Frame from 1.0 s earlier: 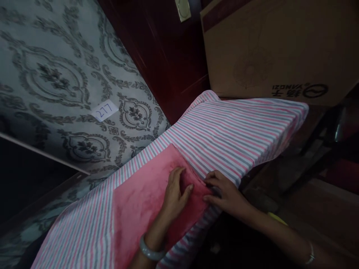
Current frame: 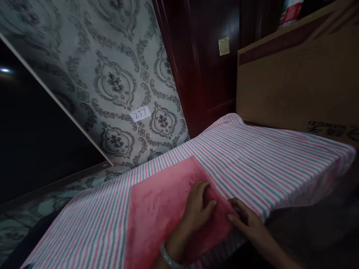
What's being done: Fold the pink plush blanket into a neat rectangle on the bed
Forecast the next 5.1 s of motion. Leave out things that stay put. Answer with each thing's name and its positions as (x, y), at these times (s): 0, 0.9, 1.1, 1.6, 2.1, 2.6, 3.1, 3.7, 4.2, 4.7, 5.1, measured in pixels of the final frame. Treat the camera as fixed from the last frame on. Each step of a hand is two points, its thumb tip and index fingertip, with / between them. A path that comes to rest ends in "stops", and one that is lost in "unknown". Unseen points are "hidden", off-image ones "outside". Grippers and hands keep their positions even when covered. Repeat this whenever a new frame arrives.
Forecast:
pink plush blanket: (174, 209) (175, 200) (175, 201) (175, 203) (177, 207) (175, 212) (180, 216) (181, 216) (183, 214) (172, 204) (152, 173)
left hand: (215, 201)/(211, 185) (225, 208)/(217, 179) (222, 203)/(212, 178) (223, 202)/(214, 179) (229, 210)/(217, 183) (209, 200)/(202, 177) (155, 193)/(148, 185) (141, 196)/(136, 191) (143, 193)/(138, 196) (122, 183)/(119, 179) (98, 211)/(84, 197)
right hand: (226, 212)/(224, 207) (230, 218)/(222, 204) (229, 215)/(219, 201) (236, 216)/(217, 190) (233, 217)/(222, 192) (225, 202)/(218, 183) (181, 178)/(180, 167) (190, 169)/(192, 160) (190, 168)/(195, 160) (184, 155)/(185, 154) (196, 166)/(195, 146)

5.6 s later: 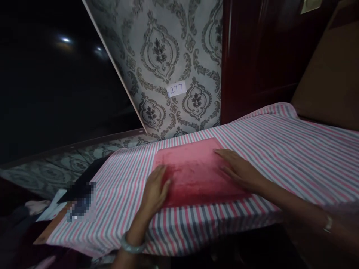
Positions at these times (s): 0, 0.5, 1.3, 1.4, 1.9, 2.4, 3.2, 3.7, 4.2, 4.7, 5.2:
pink plush blanket: (195, 172) (193, 175) (190, 173) (190, 172) (190, 171) (191, 172) (194, 172) (195, 173) (200, 177) stops
left hand: (166, 181)/(166, 168) (176, 153)/(172, 148) (174, 155)/(170, 149) (174, 155)/(169, 149) (172, 155)/(168, 149) (171, 155)/(166, 150) (172, 153)/(166, 150) (160, 173)/(158, 175) (161, 182)/(159, 177) (203, 188)/(194, 170) (204, 192)/(195, 174)
right hand: (220, 166)/(212, 152) (189, 148)/(189, 144) (192, 147)/(192, 143) (191, 147)/(192, 143) (191, 146)/(192, 142) (192, 147)/(192, 143) (205, 146)/(206, 141) (225, 162)/(228, 162) (232, 161)/(232, 156) (206, 184)/(200, 169) (206, 188)/(200, 174)

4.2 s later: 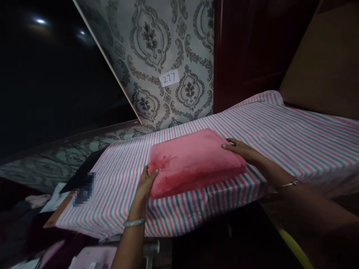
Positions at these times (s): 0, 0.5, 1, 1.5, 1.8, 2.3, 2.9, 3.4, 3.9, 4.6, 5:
left hand: (157, 168)/(155, 164) (195, 169)/(186, 155) (196, 173)/(188, 159) (194, 172)/(187, 159) (202, 177)/(197, 165) (214, 192)/(213, 172) (208, 193)/(207, 171) (194, 195)/(188, 175) (194, 195)/(187, 176) (183, 196)/(174, 180) (178, 194)/(171, 178)
right hand: (221, 146)/(222, 142) (197, 167)/(192, 154) (197, 170)/(192, 159) (196, 170)/(192, 158) (201, 161)/(193, 157) (187, 151)/(179, 144) (183, 145)/(179, 138) (164, 163)/(155, 157) (161, 153)/(156, 148) (159, 169)/(151, 164) (174, 149)/(170, 141)

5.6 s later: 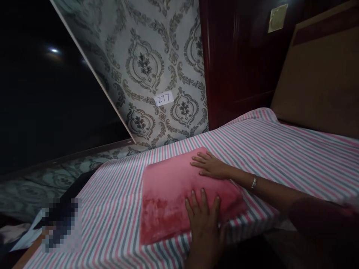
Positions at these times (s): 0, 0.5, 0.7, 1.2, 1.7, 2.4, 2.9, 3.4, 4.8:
pink plush blanket: (186, 194) (186, 194) (186, 194) (186, 194) (186, 194) (186, 190) (174, 174) (191, 200) (196, 202)
left hand: (222, 221)/(218, 197) (224, 221)/(217, 194) (235, 219)/(226, 192) (241, 227)/(229, 195) (170, 210)/(166, 193) (146, 240)/(156, 215) (109, 187)/(106, 174) (145, 167)/(145, 170) (170, 184)/(164, 174)
right hand: (198, 173)/(191, 163) (195, 158)/(192, 149) (186, 174)/(179, 165) (184, 165)/(180, 157) (216, 195)/(207, 181) (242, 209)/(223, 192) (238, 144)/(230, 128) (210, 148)/(208, 149) (182, 173)/(175, 166)

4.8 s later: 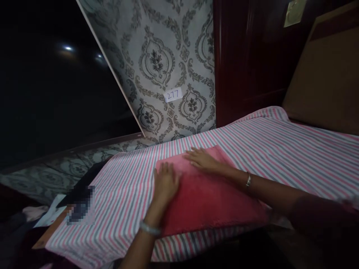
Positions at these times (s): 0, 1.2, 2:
left hand: (178, 173)/(172, 164) (179, 167)/(177, 158) (163, 177)/(161, 180)
right hand: (189, 164)/(182, 158) (201, 166)/(198, 156) unknown

